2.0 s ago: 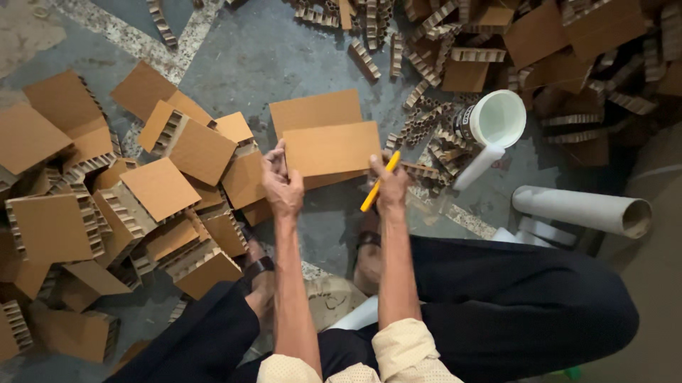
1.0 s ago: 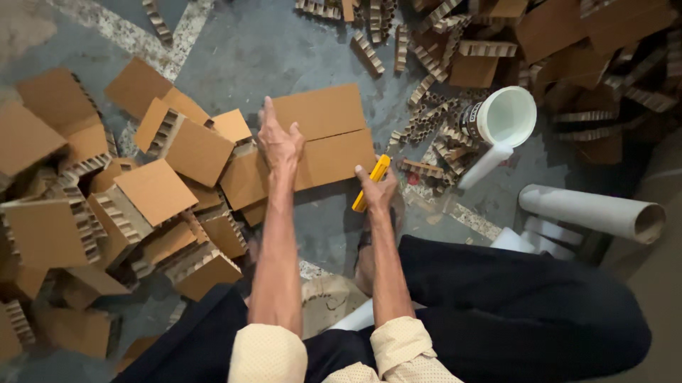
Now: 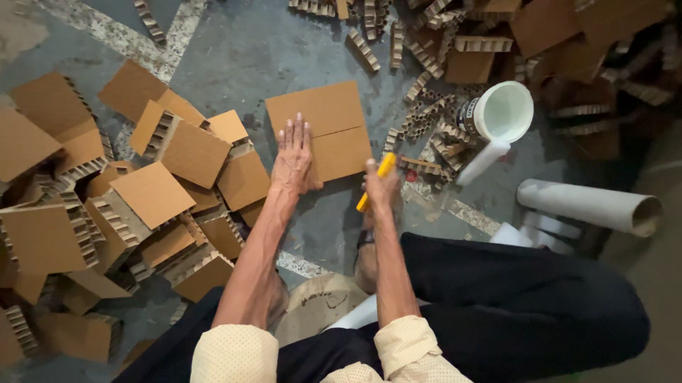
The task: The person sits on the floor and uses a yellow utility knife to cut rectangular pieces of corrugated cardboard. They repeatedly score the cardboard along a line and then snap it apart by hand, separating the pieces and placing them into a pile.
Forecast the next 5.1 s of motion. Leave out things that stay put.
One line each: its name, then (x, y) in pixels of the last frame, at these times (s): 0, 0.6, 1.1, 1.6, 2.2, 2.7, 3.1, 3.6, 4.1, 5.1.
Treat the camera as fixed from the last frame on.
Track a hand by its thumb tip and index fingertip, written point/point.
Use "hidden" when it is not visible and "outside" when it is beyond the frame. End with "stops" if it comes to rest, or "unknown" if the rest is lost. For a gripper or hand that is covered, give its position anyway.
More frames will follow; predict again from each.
yellow utility knife: (376, 182) (325, 107) (323, 110) (335, 162) (343, 213) (372, 161) (383, 163) (330, 115) (328, 114) (329, 106)
left hand: (319, 190)/(303, 123) (312, 165)/(309, 128) (312, 171)/(309, 126) (317, 172)/(309, 124) (322, 189)/(316, 126) (320, 189)/(317, 126) (327, 189)/(319, 129) (327, 179)/(320, 128) (315, 177)/(321, 128) (315, 180)/(321, 127)
right hand: (371, 161)/(377, 161) (327, 119)/(331, 96) (327, 124)/(329, 101) (339, 176)/(337, 156) (341, 224)/(348, 199) (360, 172)/(375, 156) (374, 166)/(389, 152) (331, 126)/(335, 107) (332, 128)/(334, 107) (333, 119)/(332, 99)

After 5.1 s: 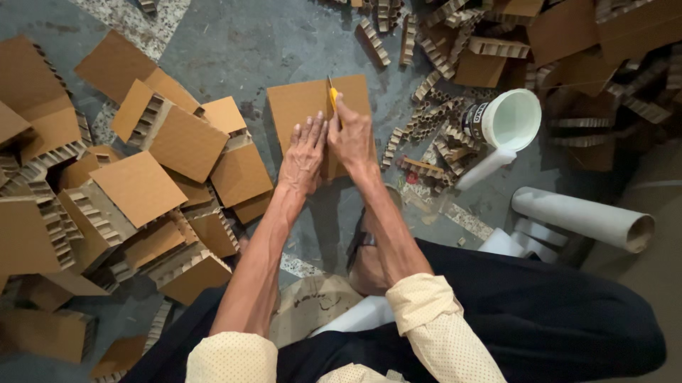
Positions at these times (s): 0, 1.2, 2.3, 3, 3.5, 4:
yellow utility knife: (335, 101) (341, 151) (352, 204) (345, 133) (333, 108) (336, 114)
left hand: (313, 176)/(323, 122) (323, 175)/(320, 123) (327, 187)/(323, 123) (323, 171)/(323, 119) stops
right hand: (338, 115)/(338, 94) (343, 166)/(344, 143) (351, 217)/(354, 194) (345, 141)/(354, 118) (335, 119)/(340, 98) (340, 123)/(337, 114)

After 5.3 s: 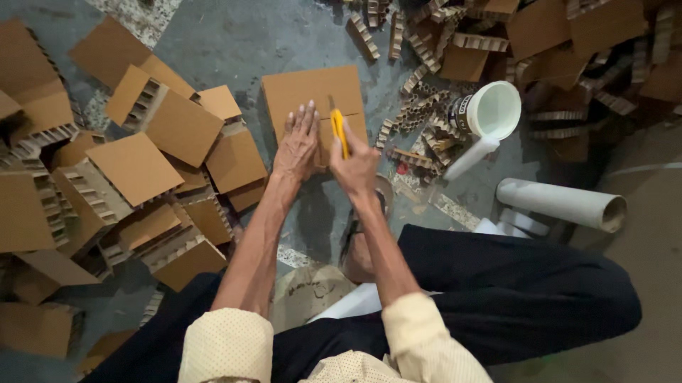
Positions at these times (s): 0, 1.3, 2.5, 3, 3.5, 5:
yellow utility knife: (339, 130) (333, 179) (326, 228) stops
brown honeycomb cardboard rectangle: (323, 141) (323, 141) (323, 141) (330, 140) (347, 174) (2, 241)
left hand: (319, 170)/(314, 113) (320, 175)/(299, 112) (314, 176)/(302, 111) (329, 182)/(319, 116) (358, 148)/(354, 143) outside
right hand: (339, 137)/(347, 115) (332, 197)/(336, 176) (353, 178)/(366, 173) (370, 146)/(373, 150) (386, 151)/(375, 138) (356, 70)/(382, 56)

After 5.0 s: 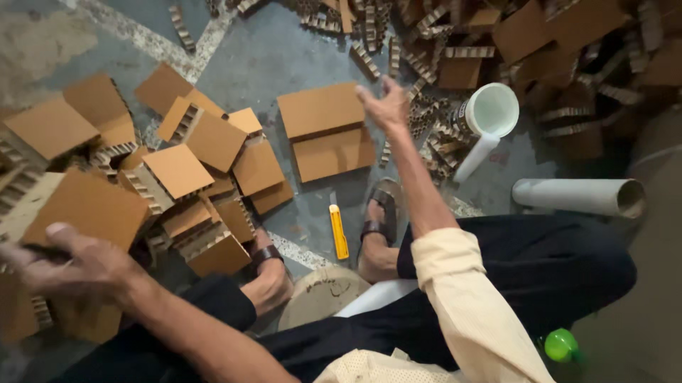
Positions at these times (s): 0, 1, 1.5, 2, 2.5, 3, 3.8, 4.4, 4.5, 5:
yellow utility knife: (338, 231) (338, 231) (338, 231) (338, 231) (338, 231) (367, 199) (377, 162) (368, 151) stops
brown honeycomb cardboard rectangle: (77, 218) (116, 217) stops
brown honeycomb cardboard rectangle: (322, 110) (335, 166) (330, 191) (329, 164) hidden hidden hidden hidden hidden hidden
brown honeycomb cardboard rectangle: (334, 154) (334, 154) (334, 154) (334, 154) (334, 154) (334, 154) (329, 114) (323, 130) (323, 131) (329, 135)
left hand: (61, 228)/(13, 228) (321, 161)/(290, 126) (331, 174)/(320, 168) (322, 185)/(310, 154) (97, 181)/(25, 173) (304, 162)/(287, 159) (305, 167)/(292, 159) (306, 178)/(295, 170) (307, 177)/(296, 170) (335, 173)/(294, 116)
right hand: (360, 90)/(384, 78) (375, 144)/(376, 123) (372, 161)/(367, 144) (412, 121)/(402, 116) (363, 145)/(370, 132) (362, 189)/(366, 201) (364, 154)/(373, 154) (356, 160)/(369, 157) stops

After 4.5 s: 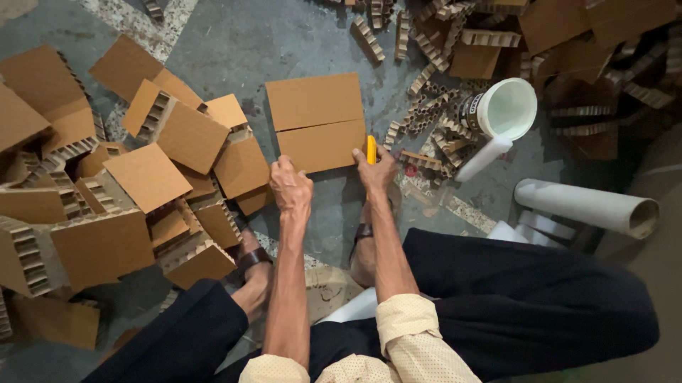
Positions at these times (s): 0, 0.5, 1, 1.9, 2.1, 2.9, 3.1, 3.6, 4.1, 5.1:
yellow utility knife: (371, 150) (374, 152) (377, 148) (367, 118) (367, 119) (365, 118) (366, 121) (364, 121) (321, 102) (329, 165)
left hand: (302, 170)/(290, 162) (334, 167)/(288, 102) (322, 160)/(281, 111) (314, 148)/(276, 117) (314, 148)/(279, 116) (315, 150)/(287, 117) (316, 150)/(292, 118) (316, 164)/(305, 114) (310, 142)/(308, 118) (311, 151)/(306, 120)
right hand: (356, 150)/(371, 144) (358, 152)/(373, 146) (357, 148)/(379, 143) (351, 131)/(369, 106) (351, 131)/(371, 106) (350, 131)/(371, 106) (351, 130)/(373, 106) (355, 130)/(378, 104) (330, 103)/(337, 84) (337, 179)/(337, 160)

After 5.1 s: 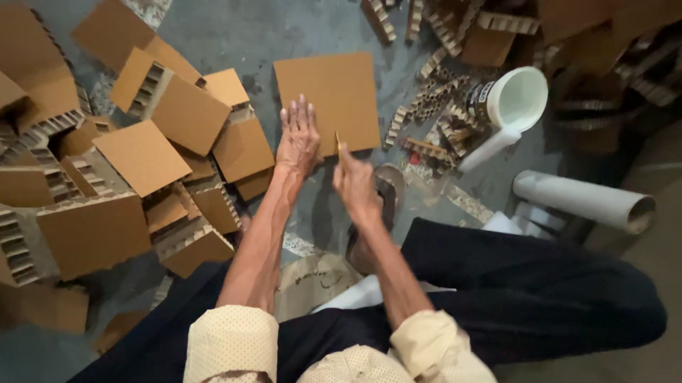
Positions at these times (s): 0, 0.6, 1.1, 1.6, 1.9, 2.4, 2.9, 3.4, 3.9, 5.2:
yellow utility knife: (341, 152) (345, 167) (344, 193) (347, 96) (344, 93) (344, 92) (342, 93) (341, 82) (349, 116) (355, 178)
left hand: (313, 137)/(308, 104) (315, 139)/(309, 101) (317, 146)/(327, 103) (317, 152)/(327, 109) (317, 159)/(327, 109) (317, 145)/(328, 109) (315, 147)/(327, 109) (314, 161)/(324, 111) (321, 134)/(326, 106) (321, 160)/(325, 109)
right hand: (341, 166)/(342, 147) (344, 174)/(344, 159) (344, 195)/(348, 175) (345, 106)/(353, 81) (344, 102)/(349, 76) (342, 101)/(347, 76) (343, 101)/(346, 77) (343, 94)/(344, 69) (351, 127)/(350, 102) (357, 188)/(358, 165)

